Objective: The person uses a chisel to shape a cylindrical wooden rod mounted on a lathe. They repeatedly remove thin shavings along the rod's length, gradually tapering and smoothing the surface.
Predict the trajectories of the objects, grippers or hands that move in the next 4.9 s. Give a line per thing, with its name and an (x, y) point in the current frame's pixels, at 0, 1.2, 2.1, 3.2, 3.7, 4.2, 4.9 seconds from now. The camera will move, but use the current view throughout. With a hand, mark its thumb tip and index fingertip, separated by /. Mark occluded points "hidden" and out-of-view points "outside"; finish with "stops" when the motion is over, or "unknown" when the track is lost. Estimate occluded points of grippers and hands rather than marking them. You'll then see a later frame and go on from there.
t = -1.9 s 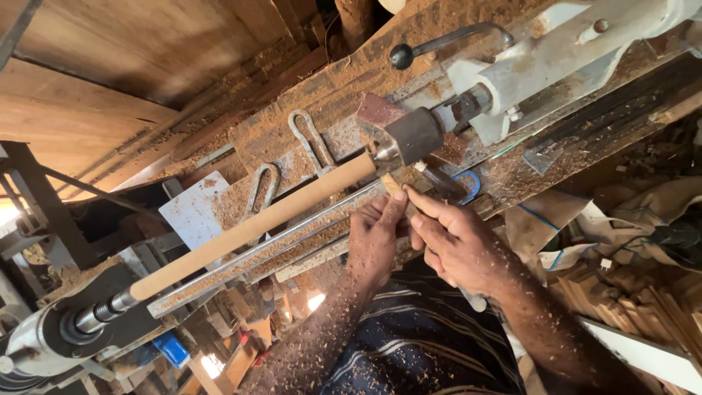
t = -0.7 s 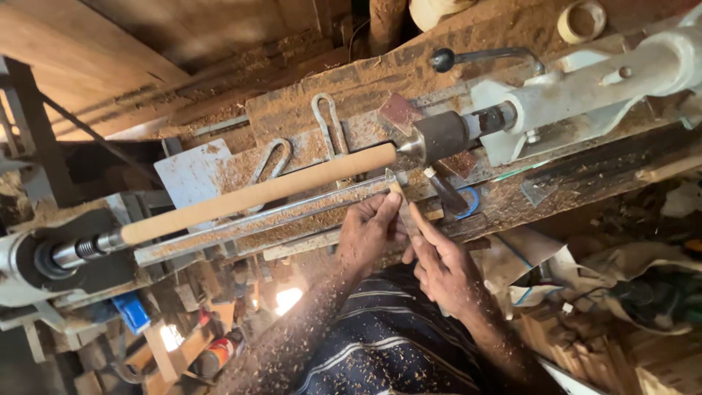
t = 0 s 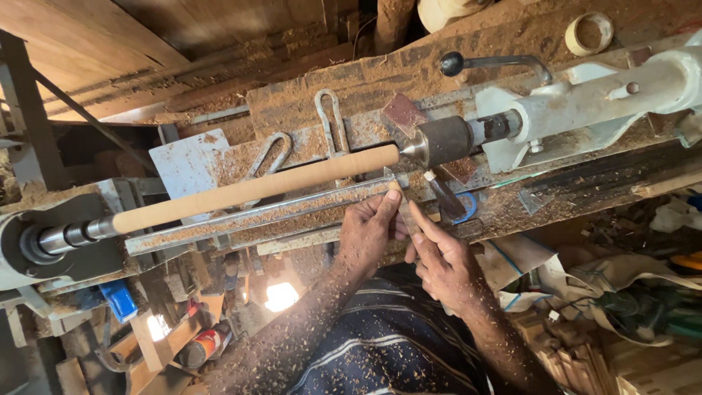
flat metal chisel: (418, 239) (409, 237) (410, 245) (423, 237) (422, 235) (439, 224) (440, 232)
left hand: (394, 192)/(408, 212) (386, 191)/(400, 215) (387, 195)/(401, 217) (399, 193)/(412, 214) (395, 192)/(409, 214) (400, 185)/(418, 204) (415, 184)/(426, 205)
right hand: (416, 239)/(411, 205) (406, 237)/(403, 204) (407, 241)/(405, 208) (422, 238)/(415, 206) (420, 235)/(412, 206) (438, 224)/(425, 196) (439, 230)/(432, 199)

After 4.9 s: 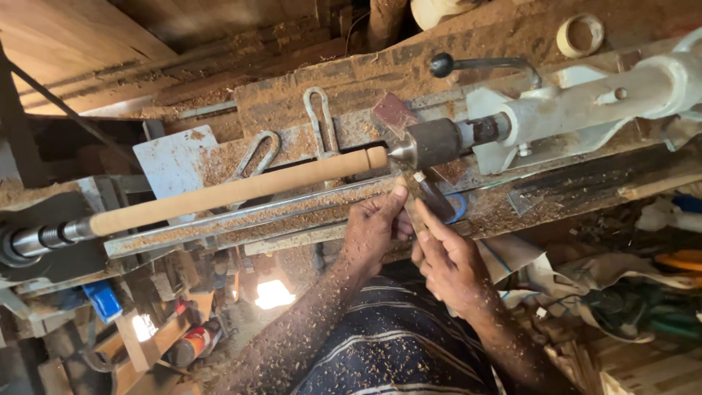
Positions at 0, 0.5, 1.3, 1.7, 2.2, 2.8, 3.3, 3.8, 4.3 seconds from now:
flat metal chisel: (426, 239) (415, 244) (389, 267) (424, 242) (423, 239) (413, 236) (433, 224) (400, 245) (409, 237)
left hand: (401, 190)/(412, 211) (410, 207)/(415, 225) (368, 216)/(376, 228) (388, 200)/(406, 213) (384, 198)/(403, 215) (373, 199)/(391, 217) (382, 196)/(403, 206) (371, 200)/(387, 221) (373, 195)/(391, 213)
right hand: (424, 237)/(418, 205) (413, 240)/(413, 204) (383, 265)/(385, 222) (423, 246)/(414, 214) (422, 240)/(410, 209) (412, 245)/(405, 214) (431, 229)/(415, 199) (398, 249)/(394, 218) (410, 244)/(404, 212)

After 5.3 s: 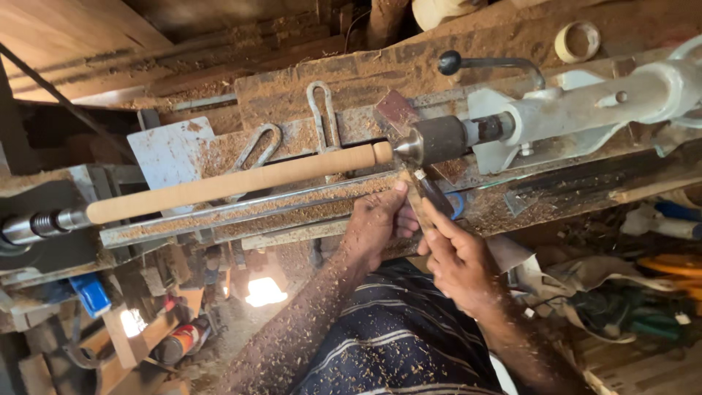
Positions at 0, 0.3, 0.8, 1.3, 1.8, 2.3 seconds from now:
flat metal chisel: (431, 232) (420, 235) (358, 236) (383, 265) (411, 254) (402, 253)
left hand: (400, 185)/(415, 207) (406, 196)/(416, 211) (366, 202)/(372, 211) (367, 216)/(373, 236) (374, 210)/(388, 218) (363, 214)/(383, 209)
right hand: (429, 238)/(424, 203) (415, 236)/(415, 201) (356, 231)/(363, 197) (377, 254)/(368, 220) (414, 265)/(408, 230) (402, 265)/(393, 231)

